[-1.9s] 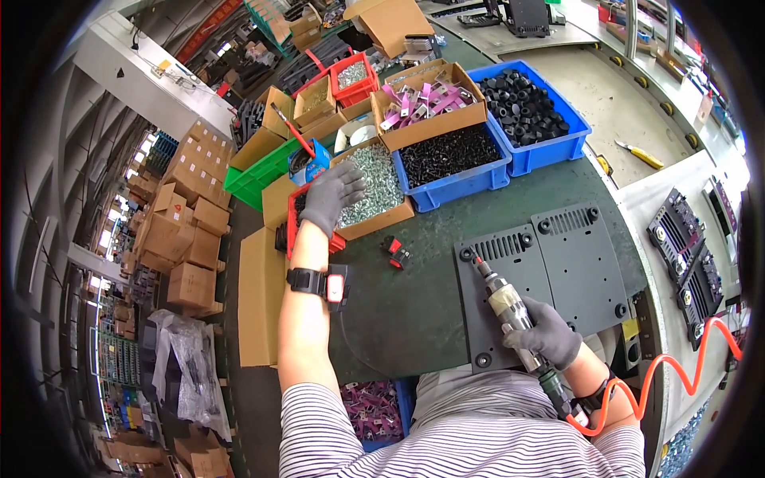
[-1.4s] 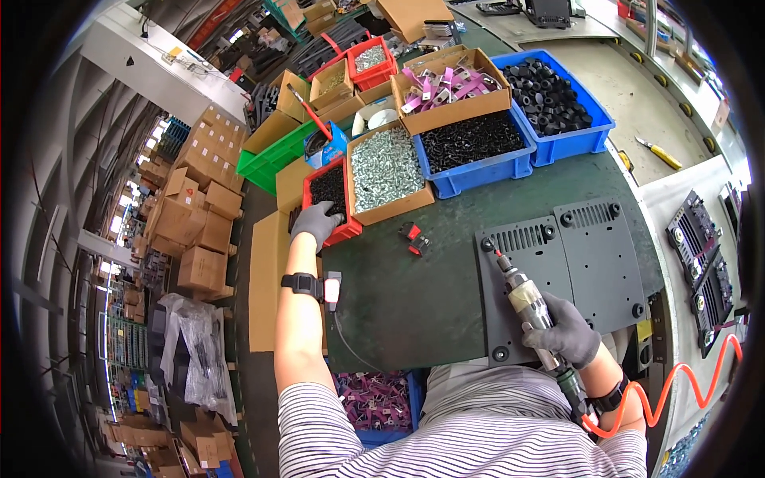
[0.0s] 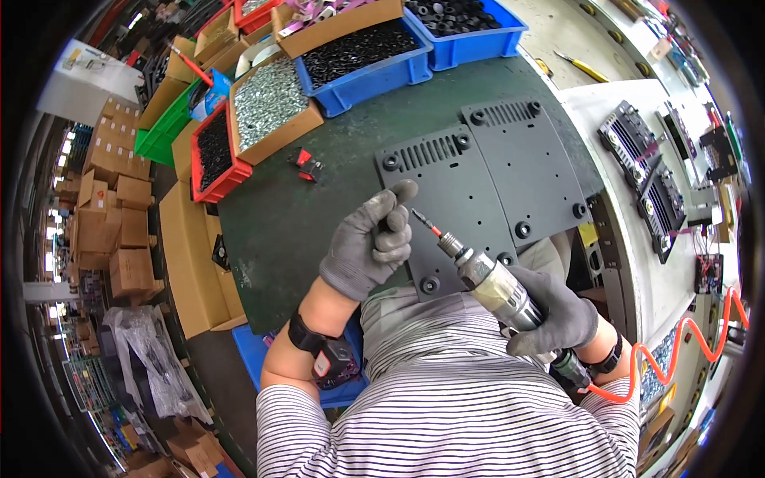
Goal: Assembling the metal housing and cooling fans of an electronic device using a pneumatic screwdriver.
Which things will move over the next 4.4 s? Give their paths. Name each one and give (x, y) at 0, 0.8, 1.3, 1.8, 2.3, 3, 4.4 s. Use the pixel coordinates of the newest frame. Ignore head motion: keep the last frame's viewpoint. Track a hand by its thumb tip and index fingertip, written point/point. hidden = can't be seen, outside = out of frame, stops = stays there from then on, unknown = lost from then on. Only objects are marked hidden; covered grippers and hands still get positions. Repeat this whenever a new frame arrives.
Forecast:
pneumatic screwdriver: (502, 293) (541, 322) (536, 325) (534, 324) (533, 325) (539, 316) (503, 302)
small black screw: (408, 207) (509, 240) (516, 248) (513, 248) (514, 249) (517, 245) (432, 206)
left hand: (379, 192)/(412, 188) (498, 227)/(512, 232) (452, 205)/(473, 195) (446, 208)/(463, 192) (452, 214)/(465, 201) (453, 211)/(464, 198) (430, 315)/(432, 289)
right hand: (510, 355)/(487, 284) (535, 372)/(536, 304) (529, 365)/(532, 313) (525, 362)/(528, 313) (524, 364)/(528, 314) (531, 353)/(531, 310) (510, 362)/(490, 292)

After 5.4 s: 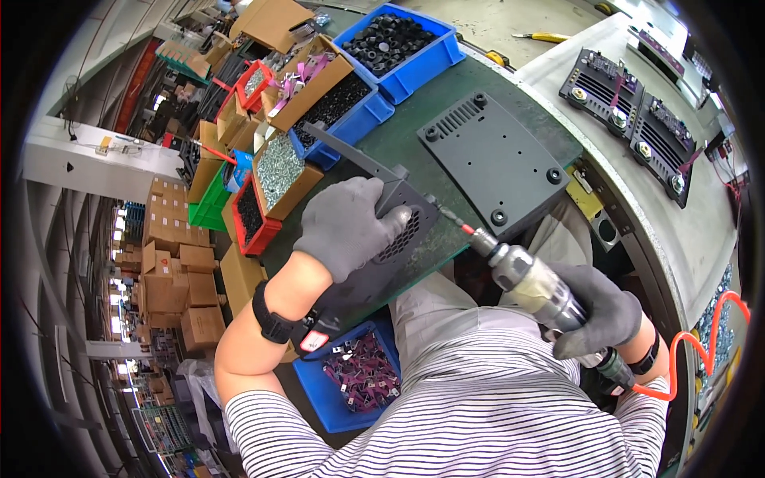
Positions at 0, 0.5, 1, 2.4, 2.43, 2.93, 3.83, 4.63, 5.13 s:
pneumatic screwdriver: (538, 287) (480, 260) (452, 250) (365, 273) (357, 273) (382, 277) (627, 256) (637, 217) (637, 217)
black L-shaped metal housing: (382, 221) (385, 216) (388, 211) (395, 198) (396, 198) (390, 199) (378, 221) (367, 211) (354, 231)
black L-shaped metal housing: (493, 161) (493, 161) (493, 161) (493, 161) (493, 161) (493, 161) (493, 161) (493, 161) (494, 146)
small black screw: (438, 206) (410, 203) (404, 198) hidden hidden hidden hidden hidden hidden
left hand: (407, 213)/(372, 208) (407, 213)/(380, 209) (407, 213)/(377, 207) (411, 210)/(385, 203) (411, 210)/(386, 203) (396, 207)/(380, 205) (273, 224)/(272, 213) (316, 293)/(305, 288) (342, 311)/(300, 281)
right hand: (557, 357)/(525, 285) (507, 336)/(487, 275) (508, 326)/(492, 289) (513, 323)/(484, 262) (515, 323)/(486, 264) (533, 330)/(507, 265) (636, 278)/(632, 275) (543, 251)/(530, 248) (539, 312)/(492, 280)

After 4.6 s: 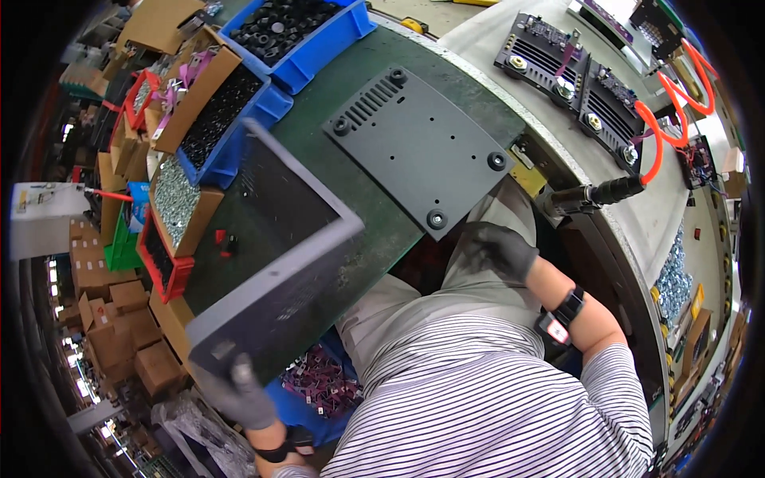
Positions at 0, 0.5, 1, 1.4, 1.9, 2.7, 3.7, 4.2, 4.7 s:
black L-shaped metal housing: (281, 245) (268, 281) (307, 228) (315, 228) stops
black L-shaped metal housing: (418, 149) (437, 165) (372, 153) (373, 138) (337, 149) (420, 129) (433, 137) (412, 116) (403, 109)
red and black rocker switch: (221, 238) (221, 238) (221, 238) (222, 235) (204, 229) hidden (484, 58) hidden hidden
red and black rocker switch: (228, 249) (228, 249) (228, 249) hidden hidden hidden hidden hidden (349, 141)
left hand: (253, 351)/(239, 344) (287, 365)/(232, 339) (341, 295)/(332, 289) (244, 229)/(223, 219) (219, 241)/(248, 182) (402, 97)/(381, 78) (471, 82)/(415, 89) (498, 52)/(413, 43) (312, 205)/(360, 86)
right hand: (481, 233)/(466, 232) (503, 333)/(443, 302) (455, 173)/(467, 147) (466, 144)/(457, 109) (447, 221)/(435, 127) (496, 133)/(482, 107) (487, 81)/(490, 44) (489, 85)/(481, 21) (392, 205)/(370, 114)

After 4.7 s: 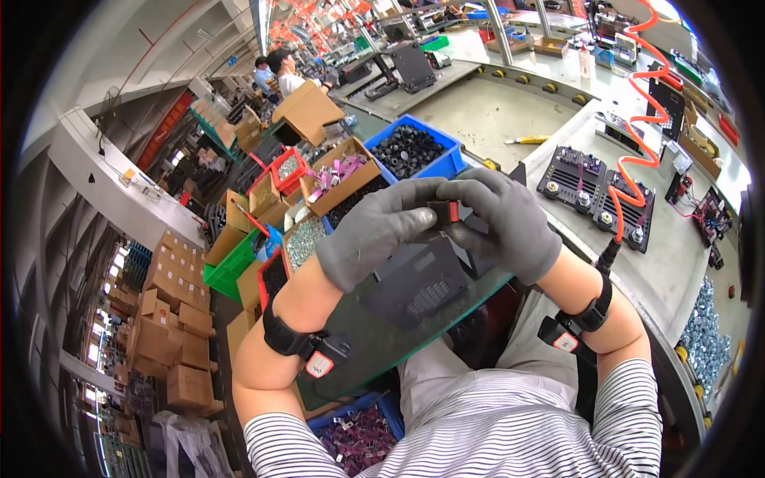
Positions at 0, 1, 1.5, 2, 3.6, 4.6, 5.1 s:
black L-shaped metal housing: (412, 277) (407, 260) (407, 255) (414, 279) (410, 290) stops
black L-shaped metal housing: (490, 227) (490, 227) (490, 227) (481, 232) (470, 231) stops
red and black rocker switch: hidden (513, 185) (513, 185) (543, 196) hidden hidden hidden
red and black rocker switch: (445, 213) (439, 270) (437, 268) (450, 285) hidden hidden hidden
black square cooling fan: (283, 345) (283, 345) (283, 345) (283, 345) (290, 368) (278, 348) (273, 337)
left hand: (436, 210)/(451, 188) (434, 281)/(406, 274) (425, 274)/(404, 274) (416, 337)/(409, 315) (294, 374)/(294, 385) (274, 331)/(277, 339) (277, 339)/(272, 347)
right hand: (458, 229)/(452, 194) (442, 278)/(447, 262) (443, 271)/(452, 250) (544, 211)/(536, 203) (498, 176)/(495, 186) (489, 192)/(487, 198) (487, 207)/(484, 211)

